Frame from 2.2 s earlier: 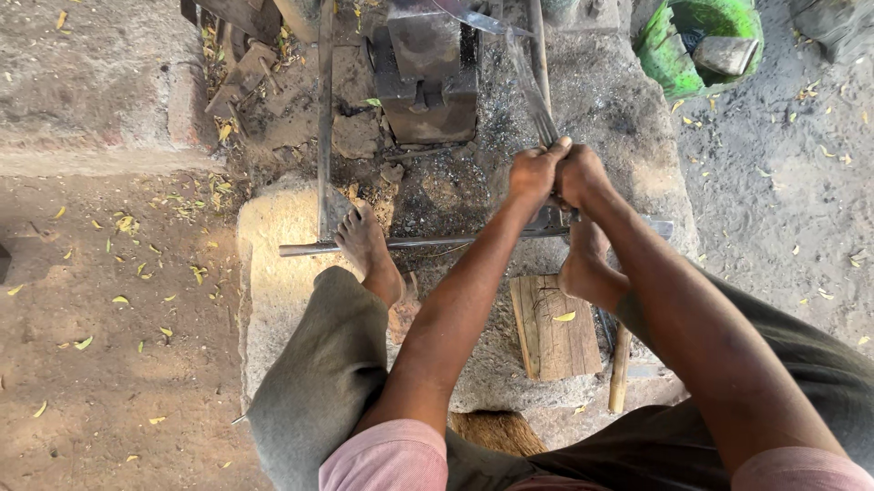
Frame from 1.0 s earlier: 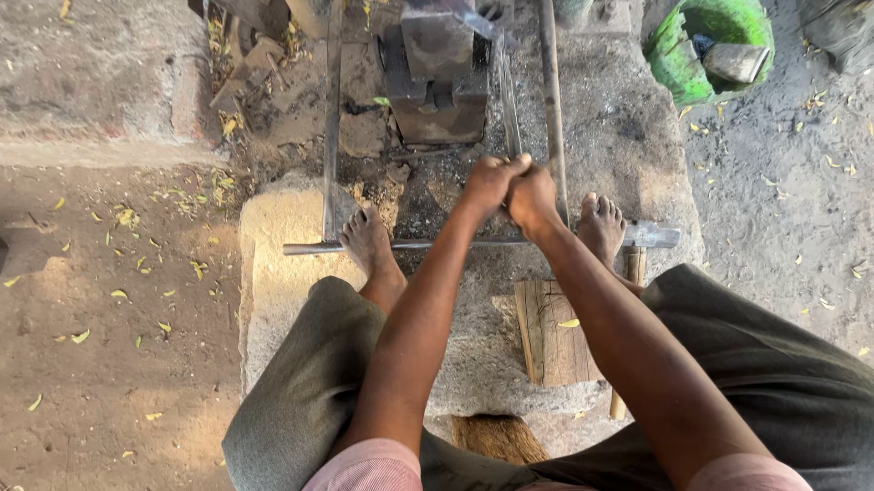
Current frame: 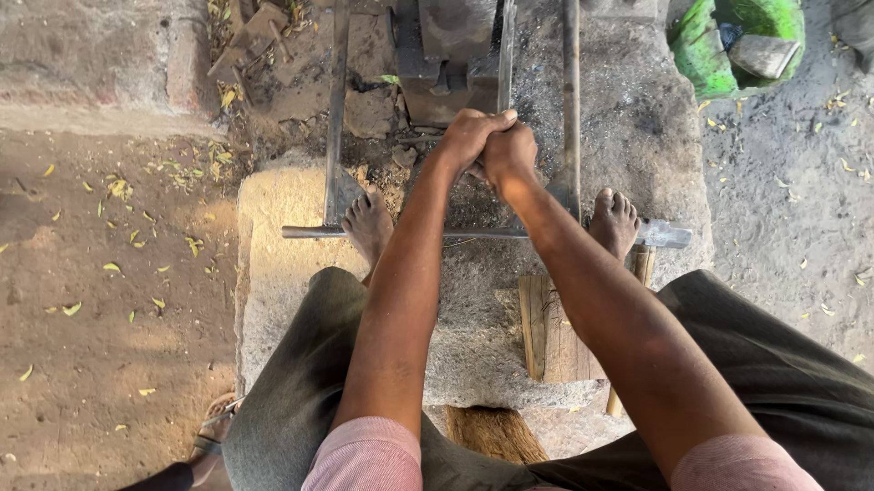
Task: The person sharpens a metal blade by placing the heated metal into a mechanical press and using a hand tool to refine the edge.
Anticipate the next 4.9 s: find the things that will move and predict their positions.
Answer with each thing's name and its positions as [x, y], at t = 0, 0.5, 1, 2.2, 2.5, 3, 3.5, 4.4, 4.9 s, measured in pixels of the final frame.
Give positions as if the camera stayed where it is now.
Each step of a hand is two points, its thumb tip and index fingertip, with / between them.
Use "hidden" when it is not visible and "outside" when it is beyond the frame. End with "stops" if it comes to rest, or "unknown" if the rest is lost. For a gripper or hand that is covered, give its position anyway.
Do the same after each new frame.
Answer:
long metal tongs: [507, 68] [528, 68] [525, 78] [550, 117] [553, 111] [543, 97] [536, 81] [521, 70] [513, 63]
left hand: [508, 110]/[506, 137] [547, 114]/[525, 134] [553, 126]/[540, 160] [591, 161]/[584, 188] [584, 157]/[578, 194] [570, 140]/[564, 173] [559, 123]/[557, 155] [540, 108]/[541, 136] [523, 98]/[523, 127]
right hand: [498, 125]/[486, 131] [510, 138]/[505, 152] [543, 147]/[537, 161] [575, 186]/[574, 194] [571, 183]/[569, 193] [551, 160]/[548, 175] [544, 140]/[535, 155] [529, 129]/[523, 142] [509, 120]/[504, 125]

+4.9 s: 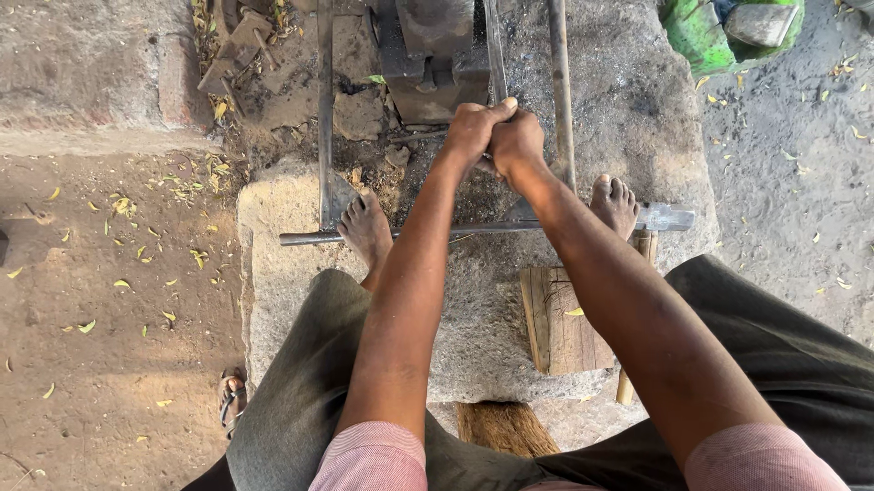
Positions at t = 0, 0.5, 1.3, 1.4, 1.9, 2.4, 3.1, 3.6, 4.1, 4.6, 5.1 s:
long metal tongs: [496, 61] [487, 58] [521, 75] [508, 72] [511, 79] [502, 73] [520, 73] [528, 87] [536, 85] [547, 99] [562, 123]
curved metal sickle blade: hidden hidden hidden hidden hidden hidden hidden [459, 4] [460, 7] [448, 12] [465, 23]
left hand: [508, 97]/[511, 126] [498, 92]/[499, 120] [537, 116]/[522, 135] [532, 119]/[521, 140] [545, 124]/[540, 144] [524, 109]/[525, 142] [552, 115]/[555, 144] [565, 123]/[567, 153] [581, 125]/[581, 152] [598, 140]/[599, 166] [606, 166]/[606, 196]
right hand: [496, 120]/[492, 125] [486, 116]/[478, 125] [519, 137]/[521, 149] [514, 140]/[516, 154] [528, 145]/[526, 161] [515, 129]/[514, 146] [538, 138]/[543, 155] [547, 148]/[557, 160] [566, 151]/[568, 161] [586, 163]/[585, 175] [595, 191]/[592, 205]

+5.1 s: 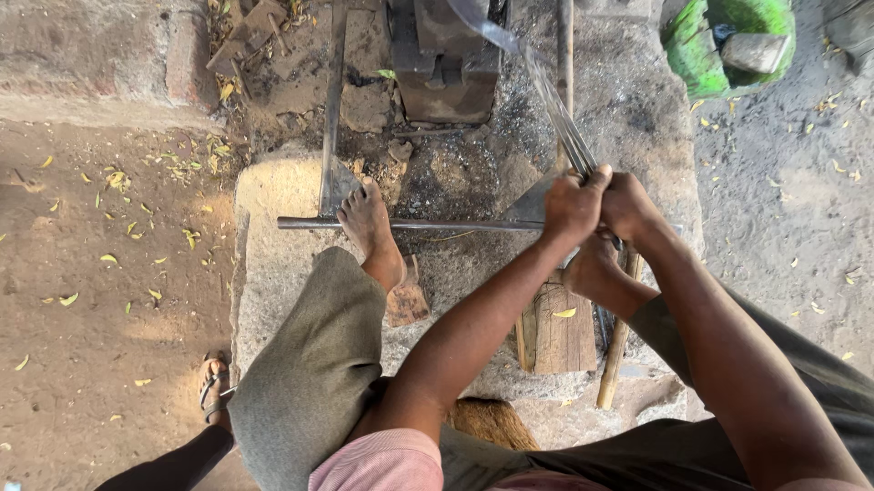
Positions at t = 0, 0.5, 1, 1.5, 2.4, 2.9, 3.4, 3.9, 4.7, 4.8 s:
long metal tongs: [564, 123] [542, 98] [531, 89] [522, 79] [514, 82] [465, 105] [459, 75] [475, 75] [438, 83] [437, 84]
curved metal sickle blade: [477, 20] [499, 15] hidden hidden hidden [428, 19] [447, 9] [457, 3] [430, 3] [431, 4]
left hand: [604, 165]/[602, 194] [574, 144]/[567, 178] [556, 126]/[556, 159] [547, 113]/[547, 147] [539, 121]/[531, 157] [505, 110]/[510, 127] [486, 94]/[481, 122] [487, 100]/[497, 131] [453, 102]/[464, 139] [452, 107]/[461, 144]
right hand: [591, 190]/[588, 203] [557, 163]/[555, 174] [546, 146]/[543, 161] [534, 135]/[530, 148] [524, 139]/[520, 153] [497, 178]/[488, 195] [474, 173]/[480, 186] [496, 160]/[498, 167] [453, 173]/[463, 176] [450, 175]/[459, 177]

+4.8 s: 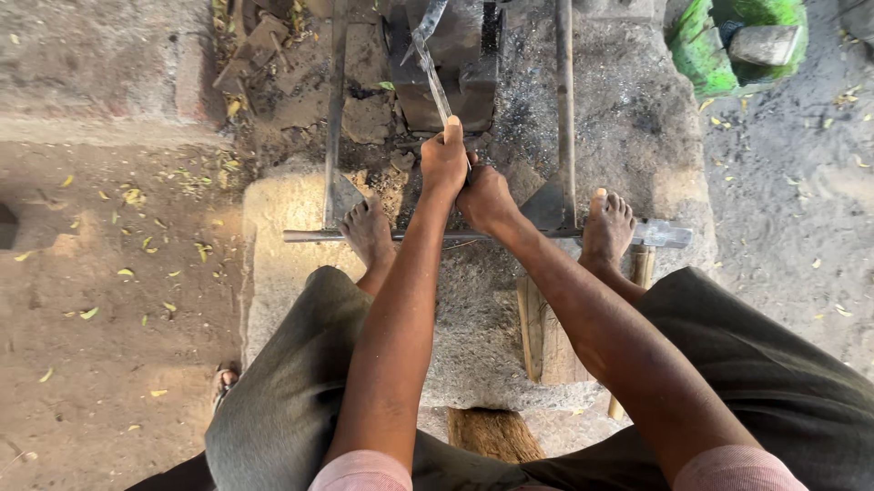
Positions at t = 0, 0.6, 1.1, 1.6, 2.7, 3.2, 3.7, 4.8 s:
long metal tongs: [440, 95] [429, 123] [424, 142] [437, 145] [445, 95] [447, 88] [449, 78] [440, 84]
curved metal sickle blade: [432, 16] [443, 30] [448, 40] [469, 42] [448, 20] [447, 16] [445, 10] [445, 20]
left hand: [455, 117]/[466, 154] [437, 153]/[439, 173] [432, 176]/[439, 201] [439, 178]/[447, 192] [454, 124]/[461, 158] [456, 117]/[466, 147] [460, 101]/[466, 135] [446, 113]/[446, 149]
right hand: [455, 186]/[464, 187] [428, 219]/[441, 207] [421, 237]/[431, 221] [425, 240]/[443, 228] [444, 191]/[459, 187] [448, 183]/[460, 176] [453, 166]/[464, 164] [430, 175]/[444, 160]

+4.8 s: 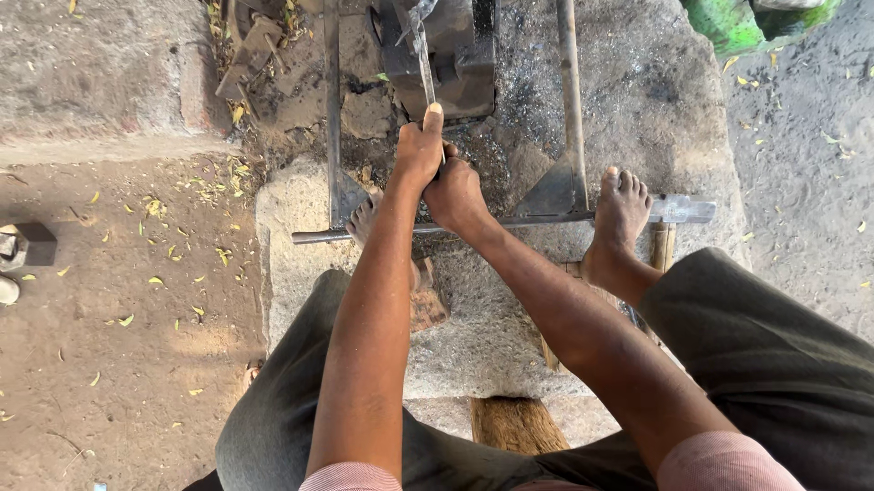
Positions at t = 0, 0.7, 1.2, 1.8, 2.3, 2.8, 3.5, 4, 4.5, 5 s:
long metal tongs: [426, 76] [419, 103] [413, 106] [405, 108] [413, 93] [414, 81] [449, 72] [419, 81] [403, 109] [391, 132]
curved metal sickle blade: [423, 8] [433, 12] [433, 15] [421, 10] [419, 15] [409, 9] outside outside [402, 6] [407, 17]
left hand: [435, 106]/[439, 142] [425, 132]/[416, 156] [420, 144]/[427, 165] [415, 141]/[422, 171] [424, 123]/[431, 161] [425, 107]/[434, 146] [480, 106]/[483, 121] [468, 137]/[460, 145] [426, 136]/[427, 161] [404, 161]/[412, 188]
right hand: [423, 173]/[437, 155] [414, 202]/[426, 185] [403, 209]/[423, 197] [406, 210]/[420, 192] [421, 194]/[433, 175] [419, 179]/[431, 175] [486, 158]/[494, 174] [458, 177]/[464, 173] [427, 196]/[429, 189] [395, 220]/[406, 205]

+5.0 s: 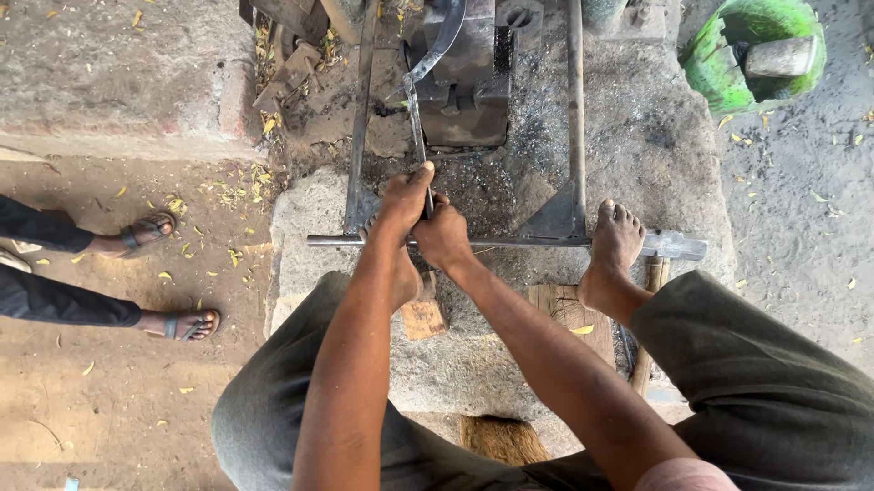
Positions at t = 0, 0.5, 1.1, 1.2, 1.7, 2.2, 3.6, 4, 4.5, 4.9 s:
long metal tongs: [418, 139] [413, 148] [482, 100] [488, 87] [493, 81] [478, 87] [418, 141] [429, 134] [445, 105] [447, 102]
curved metal sickle blade: [442, 42] [448, 43] [464, 14] [462, 7] [461, 4] [451, 12] [450, 45] [460, 41] [462, 24] [453, 30]
left hand: [427, 166]/[431, 192] [422, 185]/[425, 206] [509, 110]/[519, 139] [514, 105]/[519, 127] [520, 87]/[528, 117] [500, 97]/[508, 126] [428, 165]/[428, 189] [440, 164]/[443, 190] [458, 139]/[459, 167] [459, 132]/[456, 160]
right hand: [413, 216]/[424, 206] [402, 226]/[416, 212] [523, 171]/[524, 178] [534, 158]/[529, 164] [540, 150]/[541, 150] [519, 157]/[519, 163] [418, 215]/[425, 204] [430, 213]/[443, 194] [451, 190]/[456, 176] [452, 183]/[461, 170]

